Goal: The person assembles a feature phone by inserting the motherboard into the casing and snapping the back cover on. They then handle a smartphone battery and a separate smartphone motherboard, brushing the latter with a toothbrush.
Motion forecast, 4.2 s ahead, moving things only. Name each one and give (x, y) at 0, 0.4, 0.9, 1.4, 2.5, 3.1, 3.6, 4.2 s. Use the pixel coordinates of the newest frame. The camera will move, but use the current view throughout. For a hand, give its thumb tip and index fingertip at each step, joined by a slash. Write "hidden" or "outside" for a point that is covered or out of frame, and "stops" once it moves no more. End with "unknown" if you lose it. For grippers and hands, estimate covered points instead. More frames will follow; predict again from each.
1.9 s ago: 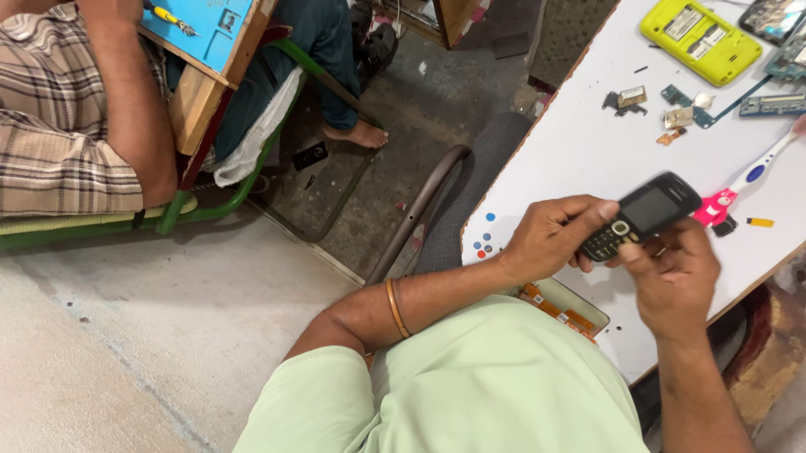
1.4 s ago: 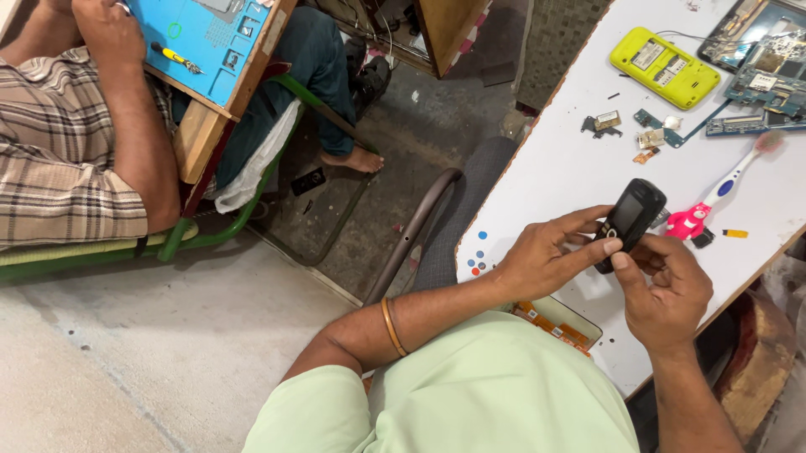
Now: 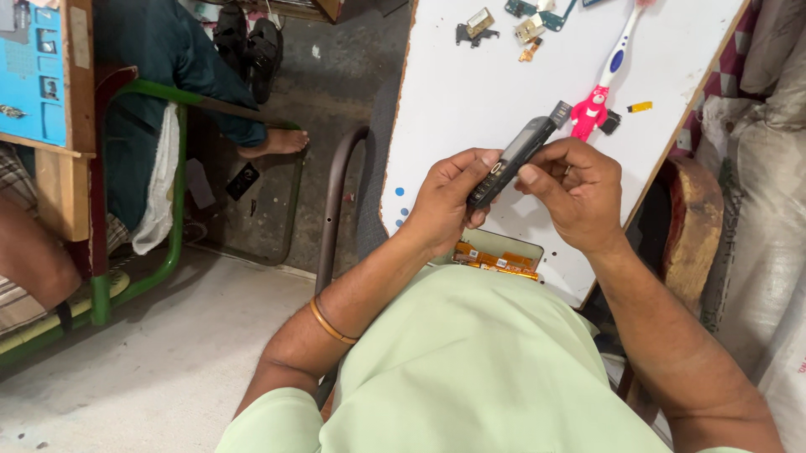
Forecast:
black feature phone: (510, 162) (516, 169) (505, 163) (508, 187) (518, 194) (504, 186) (512, 208) (546, 183)
left hand: (489, 155)/(510, 166) (495, 156)/(520, 167) (485, 161)/(494, 149) (498, 203)/(498, 175) (514, 201)/(512, 181) (494, 186)/(494, 171) (499, 192)/(511, 212) (519, 199)/(541, 193)
right hand: (523, 168)/(527, 163) (523, 172)/(541, 167) (533, 168)/(533, 145) (535, 196)/(539, 171) (535, 202)/(539, 183) (549, 183)/(536, 158) (555, 178)/(534, 171) (565, 172)/(561, 150)

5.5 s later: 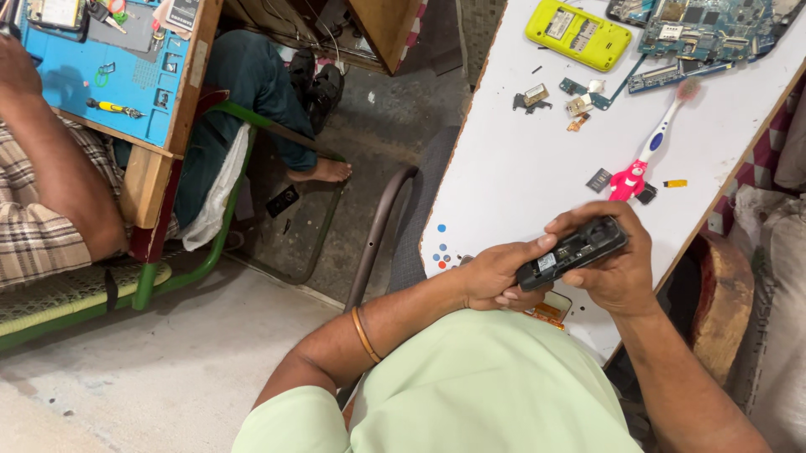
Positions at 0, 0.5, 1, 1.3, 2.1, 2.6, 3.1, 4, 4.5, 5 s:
black feature phone: (572, 253) (582, 226) (589, 243) (593, 249) (568, 242) (560, 245) (559, 231) (552, 238) (561, 242) (547, 228)
left hand: (547, 232)/(547, 282) (551, 246)/(559, 237) (560, 267)/(553, 247) (561, 269)/(557, 247) (552, 250)/(559, 224) (550, 251)/(555, 232) (538, 242)/(540, 222) (546, 251)/(548, 231) (550, 257)/(551, 238) (525, 208)/(539, 221)
right hand: (567, 275)/(581, 205) (598, 216)/(607, 198) (640, 237)/(616, 214) (602, 261)/(621, 225) (567, 253)/(574, 231) (562, 257)/(570, 240) (585, 253)/(596, 220) (571, 251)/(576, 226) (587, 252)/(573, 228) (611, 232)/(574, 207)

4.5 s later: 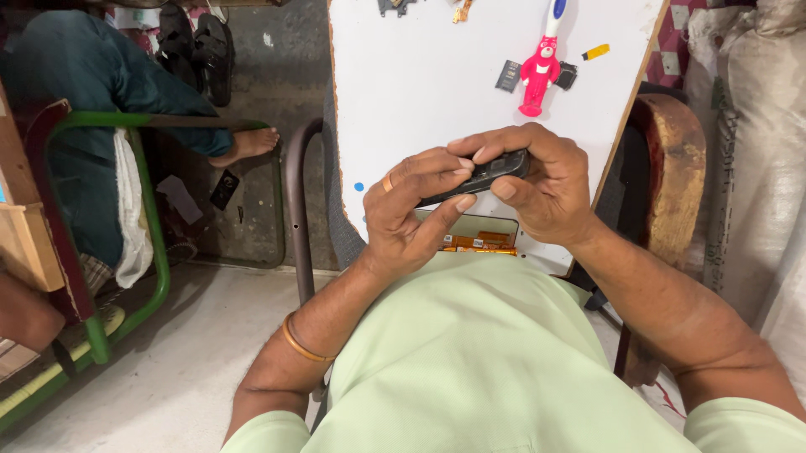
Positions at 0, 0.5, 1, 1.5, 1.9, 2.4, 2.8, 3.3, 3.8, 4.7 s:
black feature phone: (472, 177) (456, 163) (483, 171) (485, 158) (485, 177) (482, 189) (479, 189) (479, 174) (469, 149) (441, 172)
left hand: (468, 197)/(461, 175) (427, 145)/(449, 153) (458, 163)/(482, 191) (465, 190)/(458, 150) (459, 204)/(460, 170) (462, 214)/(454, 183) (459, 204)/(449, 179) (458, 206)/(449, 173) (422, 174)/(427, 116) (379, 156)/(412, 178)
right hand: (499, 185)/(482, 156) (521, 152)/(481, 127) (504, 148)/(487, 125) (521, 144)/(516, 120) (488, 194)/(493, 161) (483, 201)/(486, 175) (479, 195)/(485, 172) (504, 201)/(484, 141) (504, 169)/(487, 119) (453, 213)/(450, 138)

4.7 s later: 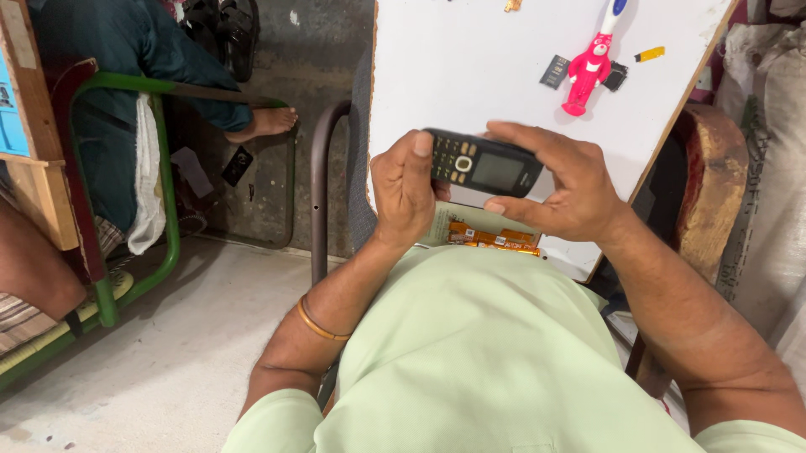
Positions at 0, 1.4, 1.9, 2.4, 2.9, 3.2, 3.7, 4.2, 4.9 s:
black feature phone: (480, 164) (502, 182) (502, 166) (494, 174) (498, 179) (488, 147) (492, 153) (491, 160) (488, 169)
left hand: (419, 141)/(446, 167) (490, 195)/(471, 164) (482, 178)/(468, 155) (478, 182)/(472, 157) (472, 185)/(483, 182) (479, 155)/(477, 146) (482, 165)/(494, 114) (485, 176)/(494, 120) (492, 192)/(490, 126)
right hand: (488, 206)/(494, 129) (508, 190)/(508, 164) (515, 173)/(513, 146) (506, 187)/(502, 162) (512, 179)/(513, 132) (487, 213)/(518, 85) (482, 236)/(508, 88) (484, 241)/(506, 97) (481, 250)/(493, 105)

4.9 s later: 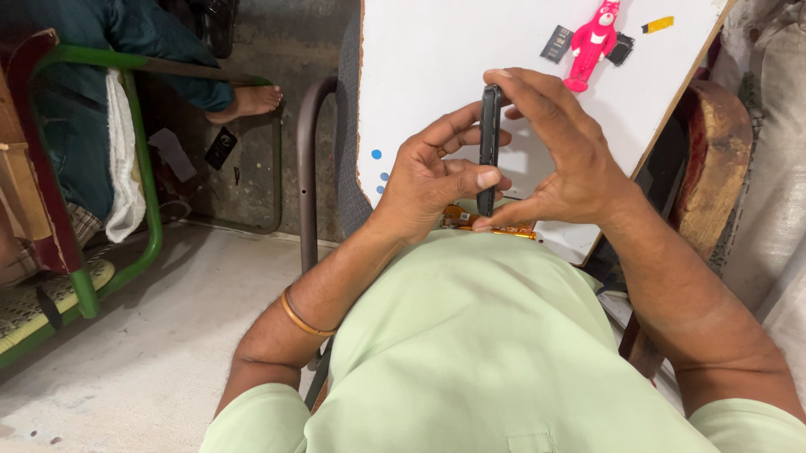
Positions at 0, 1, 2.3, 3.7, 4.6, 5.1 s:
black feature phone: (489, 150) (504, 161) (515, 182) (519, 163) (515, 154) (541, 128)
left hand: (493, 174)/(490, 104) (517, 188)/(503, 114) (512, 208)/(503, 161) (494, 197)/(488, 160) (491, 181)/(493, 150) (515, 168)/(504, 125)
right hand: (481, 235)/(496, 80) (538, 163)/(521, 120) (545, 190)/(549, 157) (544, 174)/(546, 139) (543, 161)/(538, 110) (601, 107)/(581, 93)

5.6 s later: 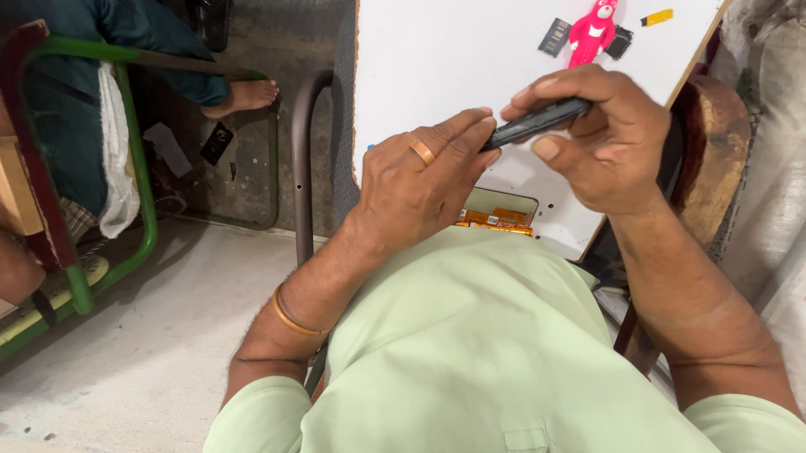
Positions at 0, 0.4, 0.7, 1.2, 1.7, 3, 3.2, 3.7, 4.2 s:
black feature phone: (526, 127) (571, 75) (573, 67) (566, 86) (565, 85) (569, 155) (571, 151) (577, 152) (585, 144)
left hand: (491, 155)/(485, 126) (501, 165)/(474, 116) (573, 275)/(554, 267) (622, 344)/(616, 324) (619, 334)/(617, 333) (493, 298)/(490, 292) (501, 283)/(496, 273) (521, 324)/(532, 321) (513, 279)/(521, 284)
right hand: (547, 133)/(554, 93) (610, 57)/(610, 42) (634, 45)/(619, 36) (612, 100)/(609, 71) (607, 93)/(606, 60) (614, 158)/(614, 128) (616, 153)/(614, 125) (624, 148)/(620, 119) (632, 139)/(627, 106)

